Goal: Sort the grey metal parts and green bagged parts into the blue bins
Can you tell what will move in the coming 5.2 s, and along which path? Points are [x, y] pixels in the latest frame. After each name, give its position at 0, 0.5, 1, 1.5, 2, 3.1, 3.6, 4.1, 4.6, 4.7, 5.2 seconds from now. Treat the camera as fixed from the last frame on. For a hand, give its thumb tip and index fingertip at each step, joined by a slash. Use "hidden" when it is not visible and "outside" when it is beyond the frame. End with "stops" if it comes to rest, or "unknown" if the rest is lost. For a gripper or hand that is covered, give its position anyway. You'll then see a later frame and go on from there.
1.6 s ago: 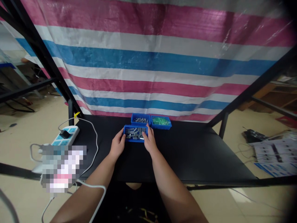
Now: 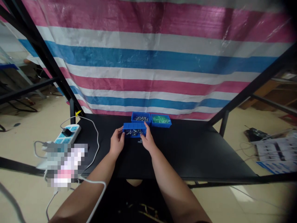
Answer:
blue plastic bin: [135, 129] [134, 129] [135, 129] [134, 129] [134, 130] [152, 128] [152, 131] stops
bunch of grey metal parts: [135, 133] [134, 138] [134, 141] [134, 143] [134, 143] [136, 144] stops
left hand: [125, 132]/[124, 128] [124, 132]/[124, 129] [124, 133]/[123, 132] [124, 134]/[122, 132] [124, 135]/[122, 135] [137, 154]/[134, 137] [135, 151]/[134, 137] stops
right hand: [142, 134]/[145, 122] [139, 137]/[145, 122] [139, 137]/[145, 122] [141, 132]/[145, 123] [144, 131]/[144, 123] [166, 134]/[163, 133] stops

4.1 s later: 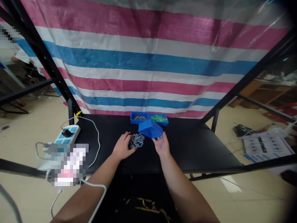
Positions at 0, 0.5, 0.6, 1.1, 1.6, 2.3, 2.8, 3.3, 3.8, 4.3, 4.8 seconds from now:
blue plastic bin: [150, 129] [150, 128] [150, 129] [149, 128] [149, 128] [134, 124] [117, 122] [119, 119] [122, 116] stops
blue plastic bin: [140, 117] [140, 117] [140, 117] [140, 117] [140, 117] [140, 117] [140, 117] [140, 121] [140, 122] [141, 124] [140, 125]
bunch of small silver screws: [140, 118] [140, 118] [140, 118] [140, 118] [140, 118] [140, 118] [140, 118] [141, 121] [142, 123] [142, 124] [141, 125]
left hand: [136, 148]/[134, 137] [136, 148]/[134, 137] [136, 148]/[134, 137] [135, 148]/[134, 138] [135, 148]/[134, 138] [124, 134]/[122, 134] [111, 127]/[108, 130] [114, 122]/[108, 120] [123, 125]/[121, 120] [126, 131]/[124, 125] [138, 150]/[132, 133]
right hand: [164, 132]/[160, 130] [164, 132]/[160, 130] [164, 131]/[160, 130] [163, 131]/[160, 130] [163, 131]/[160, 130] [150, 125]/[149, 125] [146, 127]/[146, 120] [146, 127]/[146, 126] [147, 126]/[148, 126] [148, 125]/[153, 122] [148, 123]/[151, 122]

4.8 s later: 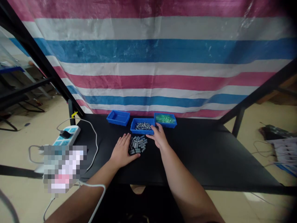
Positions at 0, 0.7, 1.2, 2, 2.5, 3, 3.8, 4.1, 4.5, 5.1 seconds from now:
bunch of small silver screws: [143, 126] [142, 129] [140, 129] [137, 131] [135, 133] [135, 135] [135, 138] stops
right hand: [151, 125]/[154, 123] [152, 124]/[152, 119] [150, 128]/[151, 118] [146, 130]/[146, 121] [145, 131]/[144, 122] [146, 131]/[144, 122] [148, 133]/[144, 123] [150, 133]/[145, 124] [151, 133]/[145, 124] [153, 132]/[150, 124]

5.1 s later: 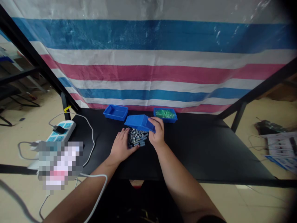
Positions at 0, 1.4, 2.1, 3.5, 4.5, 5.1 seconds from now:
blue plastic bin: [140, 123] [139, 114] [138, 117] [139, 112] stops
left hand: [138, 146]/[130, 129] [137, 146]/[137, 126] [135, 140]/[135, 124] [134, 116]/[133, 116] [131, 141]/[130, 125] [132, 150]/[136, 124]
right hand: [152, 128]/[149, 119] [148, 123]/[149, 118] [145, 126]/[144, 123] [161, 119]/[163, 117] [145, 132]/[148, 121] [135, 150]/[133, 125]

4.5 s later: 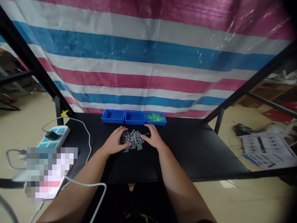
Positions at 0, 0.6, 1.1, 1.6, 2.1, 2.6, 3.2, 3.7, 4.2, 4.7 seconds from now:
blue plastic bin: [156, 118] [156, 118] [156, 118] [156, 118] [156, 118] [156, 118] [156, 118] [156, 118] [157, 119] [160, 128]
bunch of green bagged parts: [155, 117] [155, 117] [155, 117] [155, 117] [155, 117] [155, 117] [155, 117] [155, 117] [157, 118] [160, 126]
left hand: [130, 144]/[128, 129] [130, 153]/[133, 128] [132, 146]/[134, 132] [134, 145]/[134, 134] [128, 150]/[128, 128] [131, 143]/[132, 133] [131, 148]/[132, 127] [130, 150]/[132, 129] stops
right hand: [142, 135]/[145, 125] [133, 153]/[131, 129] [132, 143]/[131, 133] [132, 141]/[133, 135] [135, 153]/[136, 129] [134, 144]/[132, 133] [133, 148]/[134, 129] [129, 141]/[131, 128] [156, 124]/[162, 122] [160, 132]/[165, 130]

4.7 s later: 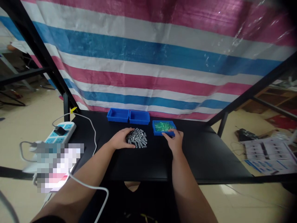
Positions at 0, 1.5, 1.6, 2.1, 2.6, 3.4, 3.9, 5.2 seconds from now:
blue plastic bin: [164, 128] [162, 138] [160, 136] [152, 133] [157, 126] [164, 119] hidden [161, 117]
bunch of green bagged parts: [164, 126] [159, 136] [157, 135] [138, 136] [138, 139] stops
left hand: [134, 148]/[135, 129] [134, 151]/[125, 129] [135, 153]/[127, 128] [136, 152]/[127, 127] [133, 152]/[129, 130] [132, 156]/[132, 131] [134, 157]/[133, 131] [132, 118]/[133, 115]
right hand: [164, 132]/[168, 131] [157, 145]/[163, 136] [155, 144]/[160, 133] [147, 143]/[156, 126] unknown

